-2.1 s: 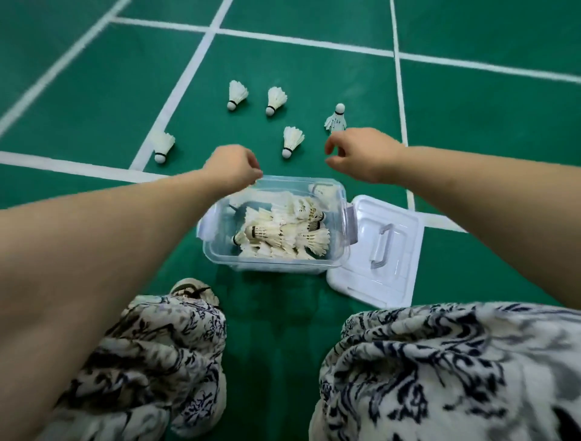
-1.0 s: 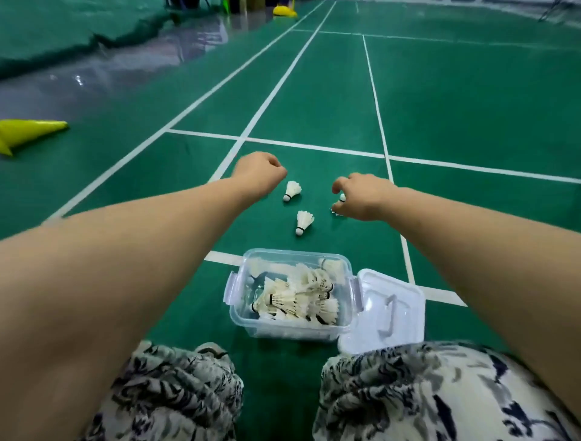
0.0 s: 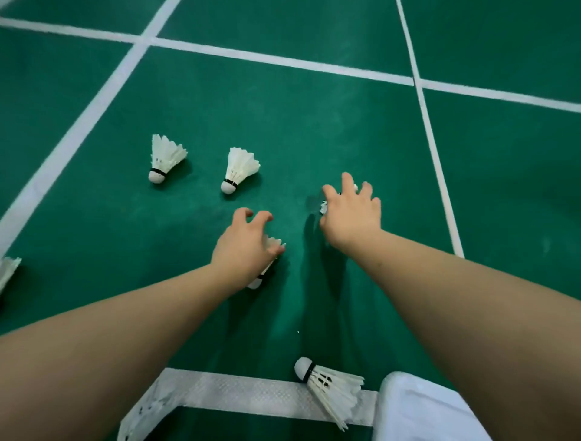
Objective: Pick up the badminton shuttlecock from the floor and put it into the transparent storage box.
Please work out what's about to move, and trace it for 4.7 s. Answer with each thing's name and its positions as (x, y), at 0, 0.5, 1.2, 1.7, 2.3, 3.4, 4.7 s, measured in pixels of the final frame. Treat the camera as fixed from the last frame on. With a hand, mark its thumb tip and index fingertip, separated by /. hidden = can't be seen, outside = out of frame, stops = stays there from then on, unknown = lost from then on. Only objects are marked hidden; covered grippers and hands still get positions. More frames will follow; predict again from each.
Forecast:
white feather shuttlecock: (267, 262) (268, 251) hidden outside outside hidden hidden
white feather shuttlecock: (325, 206) (331, 225) outside hidden outside hidden outside
left hand: (286, 243)/(269, 216) (280, 241)/(264, 240) unknown
right hand: (331, 213)/(331, 194) (354, 220)/(344, 209) unknown

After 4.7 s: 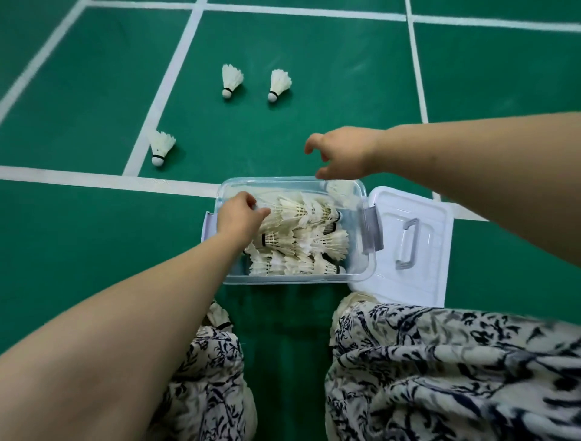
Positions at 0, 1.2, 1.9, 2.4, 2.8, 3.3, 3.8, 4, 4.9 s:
white feather shuttlecock: (340, 190) (340, 190) (336, 192) (274, 137) (230, 151) (218, 148) (221, 145) (216, 149) (239, 128)
frayed white shuttlecock: (242, 205) (242, 205) (242, 205) (242, 205) (242, 205) (242, 205) (240, 193) (234, 186) (307, 118)
left hand: (266, 203)/(253, 201) (303, 134)/(297, 130) (321, 154)/(316, 157) (286, 132)/(277, 132) (237, 151)/(230, 149) (225, 148)/(219, 145) (228, 146)/(221, 141) (223, 149)/(215, 148) (253, 138)/(241, 119)
right hand: (314, 172)/(307, 146) (326, 169)/(331, 164) (313, 178)/(330, 179) (276, 120)/(281, 128) (247, 201)/(233, 186) (241, 202)/(226, 190) (240, 191)/(239, 182) (237, 183)/(241, 180) (311, 114)/(320, 118)

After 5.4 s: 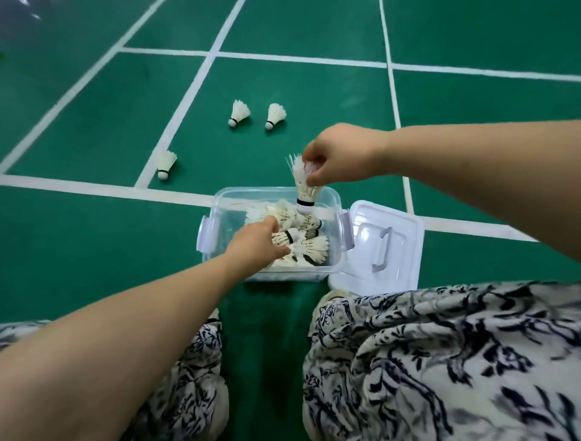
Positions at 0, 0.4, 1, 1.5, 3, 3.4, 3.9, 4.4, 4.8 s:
white feather shuttlecock: (282, 238) (316, 257) (312, 258) hidden hidden hidden hidden hidden hidden
frayed white shuttlecock: (306, 180) (321, 186) (323, 200) (299, 221) hidden hidden hidden hidden hidden
white feather shuttlecock: (165, 164) (165, 164) (165, 164) (165, 164) (165, 164) (165, 164) (176, 156) (174, 155) (216, 149)
left hand: (290, 247)/(276, 234) (321, 262)/(315, 246) (316, 238)/(311, 232) (294, 220)/(287, 210) (193, 156)/(198, 162) (165, 159)/(157, 152) (176, 162)/(172, 145) (169, 160)/(166, 142) (220, 154)/(215, 148)
right hand: (307, 178)/(317, 178) (322, 181)/(327, 181) (323, 195)/(329, 196) (295, 211)/(294, 208) (255, 164)/(251, 154) (209, 162)/(208, 161) (210, 174)/(212, 177) (229, 153)/(227, 157) (262, 135)/(257, 137)

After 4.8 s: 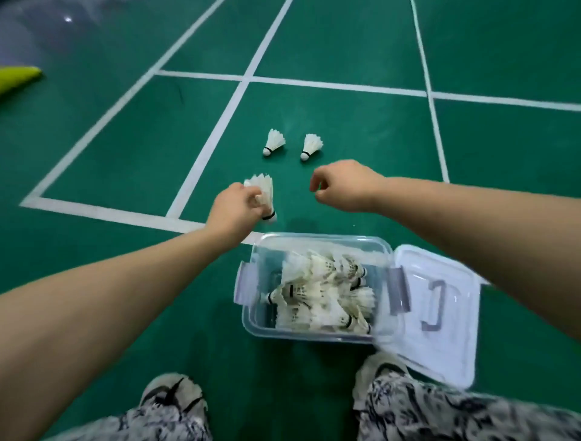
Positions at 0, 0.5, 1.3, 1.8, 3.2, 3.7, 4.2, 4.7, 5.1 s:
white feather shuttlecock: (261, 195) (305, 303) (315, 318) (319, 318) hidden hidden hidden hidden hidden
white feather shuttlecock: (273, 142) (273, 142) (273, 142) (273, 142) (273, 142) (280, 144) (285, 150) (254, 171) (262, 224)
white feather shuttlecock: (310, 146) (310, 146) (310, 146) (310, 146) (310, 146) (303, 153) (295, 145) (288, 163) (311, 212)
left hand: (268, 205)/(261, 195) (309, 295)/(303, 303) (320, 312)/(295, 304) (323, 304)/(295, 317) (292, 156)/(275, 128) (281, 150)/(274, 138) (287, 154)/(280, 141) (269, 152)/(260, 150) (276, 198)/(259, 207)
right hand: (317, 189)/(309, 188) (374, 258)/(363, 242) (374, 245)/(365, 236) (382, 244)/(380, 234) (302, 163)/(311, 134) (294, 160)/(299, 143) (293, 143)/(292, 132) (283, 146)/(271, 137) (300, 182)/(295, 164)

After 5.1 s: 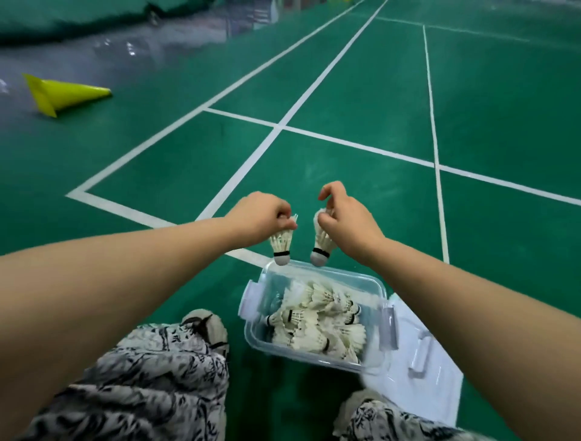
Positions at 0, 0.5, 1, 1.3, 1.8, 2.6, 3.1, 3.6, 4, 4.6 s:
white feather shuttlecock: (282, 241) (287, 296) (293, 328) (309, 340) (315, 343) (323, 329) (326, 340) (317, 341) (323, 339) (323, 339)
white feather shuttlecock: (323, 238) (325, 298) (333, 320) (344, 317) (344, 319) (343, 317) (343, 320) (336, 310) (310, 303) (277, 304)
left hand: (298, 222)/(283, 226) (297, 270)/(285, 268) (284, 312)/(280, 314) (296, 321)/(293, 326) (300, 333)/(297, 329) (307, 321)/(308, 318) (322, 319)/(319, 316) (299, 339)/(289, 334) (286, 322)/(290, 329) (276, 301)/(264, 297)
right hand: (320, 212)/(318, 198) (327, 275)/(316, 262) (343, 288)/(330, 282) (356, 289)/(344, 283) (361, 292)/(343, 283) (356, 291)/(338, 283) (358, 294)/(341, 286) (355, 291)/(335, 280) (318, 277)/(299, 274) (272, 277)/(262, 271)

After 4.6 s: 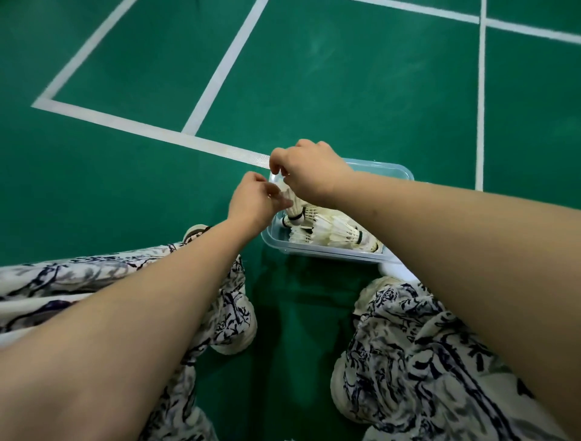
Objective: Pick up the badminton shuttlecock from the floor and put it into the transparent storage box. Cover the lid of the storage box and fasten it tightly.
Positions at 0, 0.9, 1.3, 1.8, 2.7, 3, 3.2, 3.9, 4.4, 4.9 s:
white feather shuttlecock: (292, 202) (298, 217) (303, 223) (316, 227) hidden hidden hidden hidden hidden hidden
white box lid with handle: (398, 271) (398, 271) (398, 271) (398, 271) (398, 271) (398, 271) (398, 271) (497, 233) outside (363, 181)
left hand: (291, 198)/(277, 196) (293, 211)/(285, 221) (301, 222)/(292, 228) (311, 229)/(300, 223) (371, 158)/(364, 157) (438, 202)/(432, 199) (442, 201)/(436, 200) (445, 224)/(441, 194) (449, 207)/(458, 142) (331, 178)/(317, 134)
right hand: (285, 170)/(272, 165) (324, 179)/(321, 163) (320, 192)/(317, 170) (339, 204)/(335, 182) (469, 198)/(447, 196) (486, 240)/(468, 238) (467, 246)/(462, 229) (486, 236)/(469, 229) (559, 185)/(528, 182) (387, 171)/(370, 178)

